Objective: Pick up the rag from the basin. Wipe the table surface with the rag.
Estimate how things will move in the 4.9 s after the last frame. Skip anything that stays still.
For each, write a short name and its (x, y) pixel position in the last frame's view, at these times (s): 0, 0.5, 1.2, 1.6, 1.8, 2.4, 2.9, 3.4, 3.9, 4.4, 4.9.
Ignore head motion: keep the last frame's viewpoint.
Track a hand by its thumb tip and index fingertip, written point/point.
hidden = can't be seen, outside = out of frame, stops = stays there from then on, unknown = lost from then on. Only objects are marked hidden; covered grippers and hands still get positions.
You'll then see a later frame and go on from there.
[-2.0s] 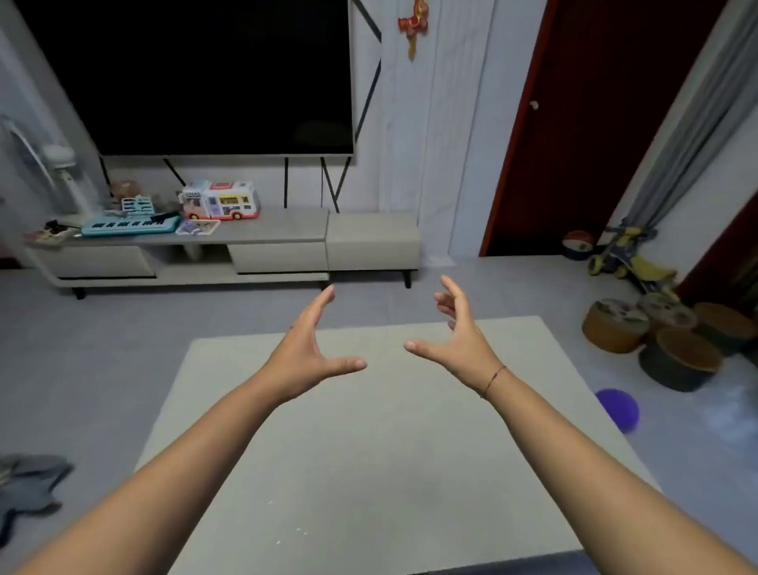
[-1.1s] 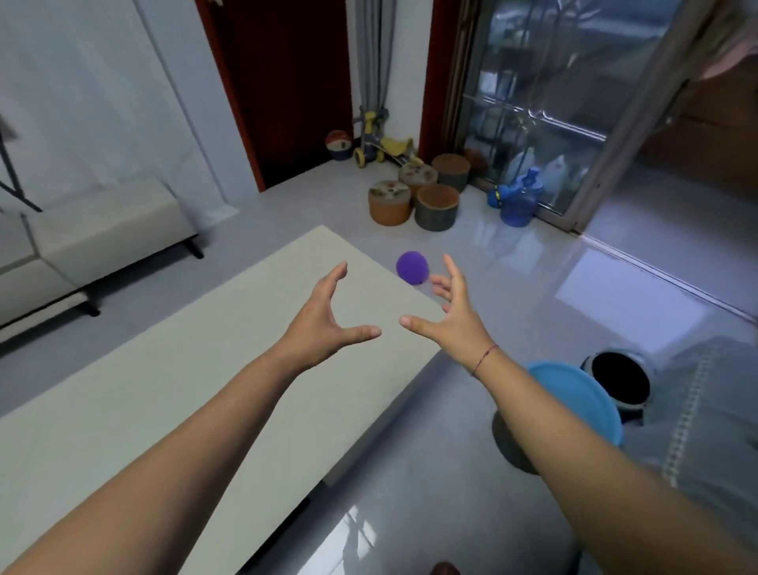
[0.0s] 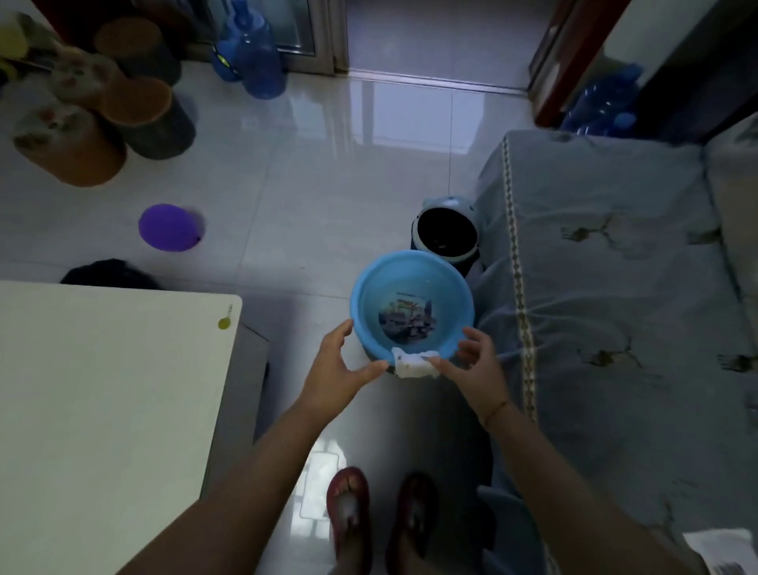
white patterned rag: (415, 363) (417, 361) (414, 367) (403, 341) (389, 322) (238, 277) outside hidden hidden outside outside
left hand: (389, 362)/(357, 314) (404, 361)/(384, 354) (401, 364)/(394, 368) (383, 338)/(384, 335) (367, 318)/(365, 316) (159, 302)/(135, 261) unknown
right hand: (433, 360)/(458, 330) (430, 366)/(448, 350) (425, 362)/(434, 353) (416, 345)/(423, 321) (407, 325)/(413, 292) (282, 274)/(247, 181) unknown

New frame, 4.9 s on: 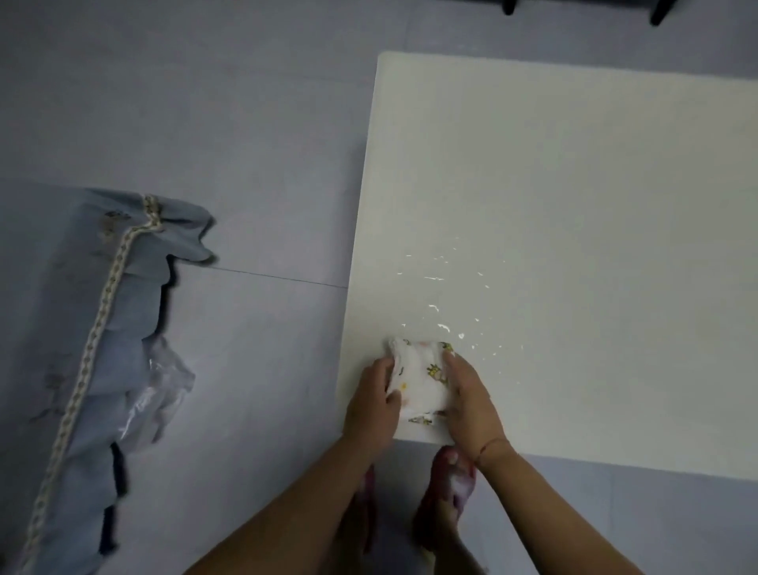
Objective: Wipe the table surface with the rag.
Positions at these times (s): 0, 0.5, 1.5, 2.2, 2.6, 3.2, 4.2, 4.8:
white patterned rag: (420, 378) (399, 385) (387, 336) (411, 285) (426, 272) (403, 258) (392, 204) (435, 169)
left hand: (395, 390)/(393, 361) (366, 362)/(359, 331) (365, 358)/(351, 330) (366, 367)/(348, 332) (372, 367)/(348, 330) (377, 332)/(359, 299) (399, 292)/(381, 256) (400, 289)/(383, 257)
right hand: (445, 404)/(443, 351) (372, 384)/(391, 352) (366, 348)/(373, 313) (392, 285)/(410, 255) (405, 272)/(427, 243) (381, 259)/(394, 229) (375, 215)/(374, 185) (418, 171)/(427, 145)

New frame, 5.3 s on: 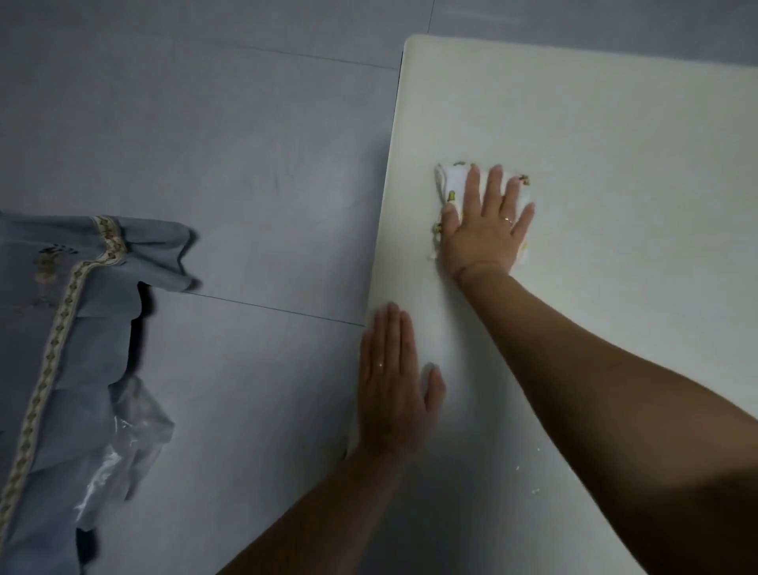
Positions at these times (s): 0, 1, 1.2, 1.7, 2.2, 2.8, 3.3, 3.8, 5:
white patterned rag: (480, 211) (425, 162) (456, 134) (474, 76) (528, 71) (560, 89) (558, 141) (575, 177) (517, 287)
left hand: (431, 364)/(401, 315) (430, 267)/(397, 222) (429, 270)/(397, 223) (428, 271)/(396, 224) (428, 273)/(396, 224) (429, 270)/(398, 221) (434, 265)/(399, 221) (468, 305)/(439, 262) (455, 305)/(435, 262)
right hand: (451, 205)/(479, 169) (396, 169)/(407, 127) (433, 138)/(438, 97) (447, 74)/(468, 40) (503, 65)/(522, 32) (531, 85)/(555, 53) (527, 140)/(555, 103) (548, 170)/(566, 137) (487, 289)/(501, 250)

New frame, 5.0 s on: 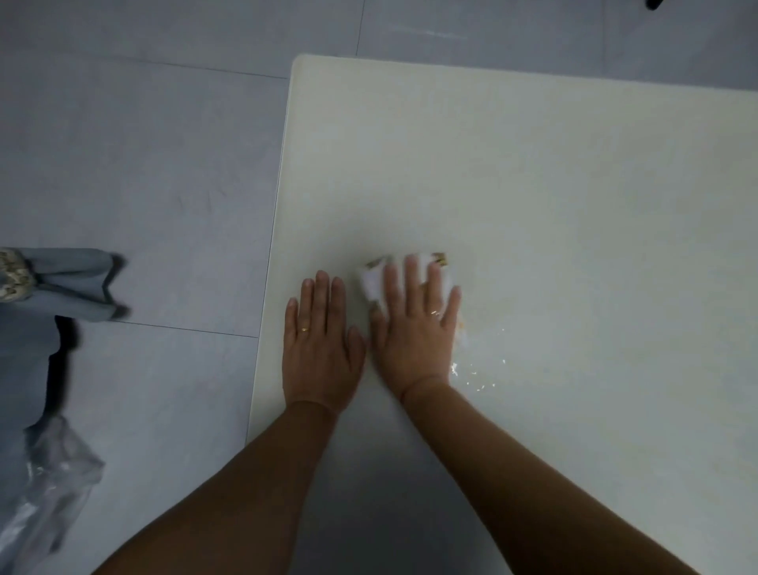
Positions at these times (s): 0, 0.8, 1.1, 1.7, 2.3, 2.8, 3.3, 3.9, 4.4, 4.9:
white patterned rag: (411, 302) (482, 349) (453, 394) (485, 446) (420, 561) outside outside (563, 571) (569, 517) (579, 450)
left hand: (349, 325)/(330, 282) (344, 337)/(333, 283) (365, 453)/(357, 397) (356, 484)/(349, 423) (357, 485)/(349, 423) (357, 554)/(339, 494) (358, 557)/(338, 493) (476, 488)/(451, 429) (468, 487)/(449, 429) (467, 490)/(448, 430)
right hand: (380, 306)/(395, 266) (455, 345)/(479, 308) (427, 399)/(435, 354) (459, 445)/(477, 395) outside/(397, 518) outside outside/(431, 570) outside/(546, 529) (552, 531)/(548, 476) (557, 460)/(551, 410)

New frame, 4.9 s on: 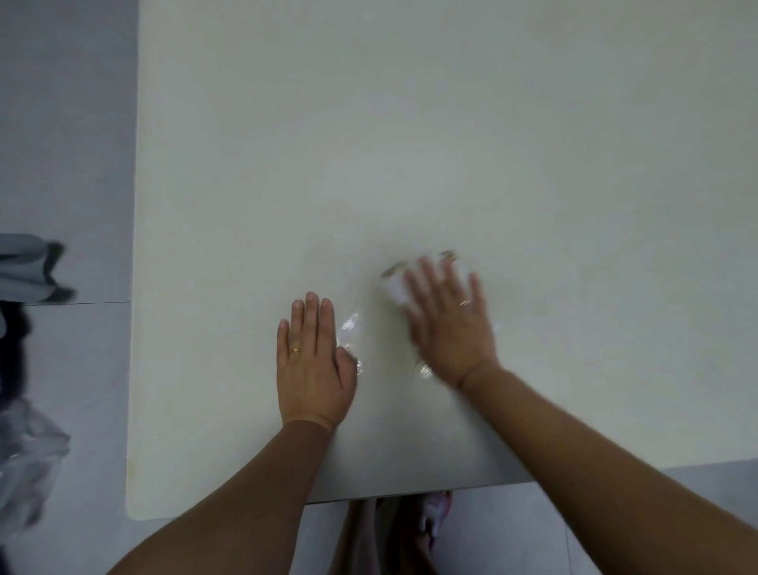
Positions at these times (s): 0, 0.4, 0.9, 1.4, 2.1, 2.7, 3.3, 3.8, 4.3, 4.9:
white patterned rag: (436, 299) (387, 298) (389, 264) (398, 229) (416, 174) (354, 155) (369, 110) (373, 85) (388, 44) (409, 0)
left hand: (335, 346)/(321, 303) (334, 348)/(320, 306) (336, 352)/(321, 306) (343, 334)/(322, 297) (326, 217)/(310, 182) (324, 219)/(312, 182) (324, 222)/(310, 181) (338, 121)/(318, 89) (345, 121)/(319, 87) (346, 122)/(321, 87)
right hand: (414, 309)/(412, 272) (367, 313)/(363, 275) (369, 280)/(362, 241) (381, 243)/(380, 202) (386, 178)/(409, 141) (328, 167)/(336, 125) (351, 126)/(344, 87) (358, 101)/(350, 64) (371, 55)/(368, 18) outside

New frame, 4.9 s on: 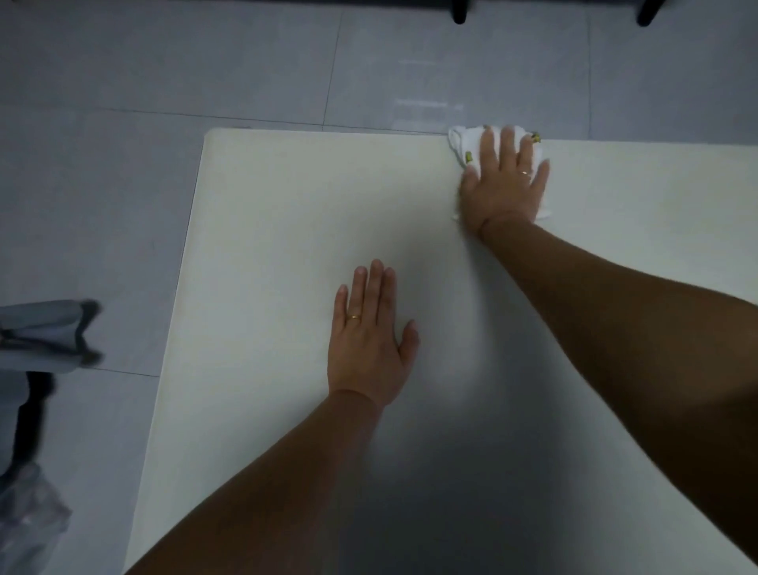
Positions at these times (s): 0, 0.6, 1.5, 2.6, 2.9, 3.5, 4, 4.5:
white patterned rag: (500, 168) (591, 166) (598, 213) (557, 335) (658, 365) (634, 423) (579, 473) (615, 508)
left hand: (409, 318)/(384, 269) (440, 328)/(425, 271) (469, 328)/(447, 278) (468, 324)/(445, 277) (465, 324)/(444, 278) (472, 469)/(450, 415) (465, 471)/(450, 415) (466, 476)/(449, 414)
right hand: (472, 166)/(494, 131) (563, 164)/(582, 131) (570, 201)/(603, 170) (523, 328)/(555, 290) (625, 358)/(641, 315) (610, 416)/(634, 370) (550, 471)/(562, 415) (582, 503)/(591, 446)

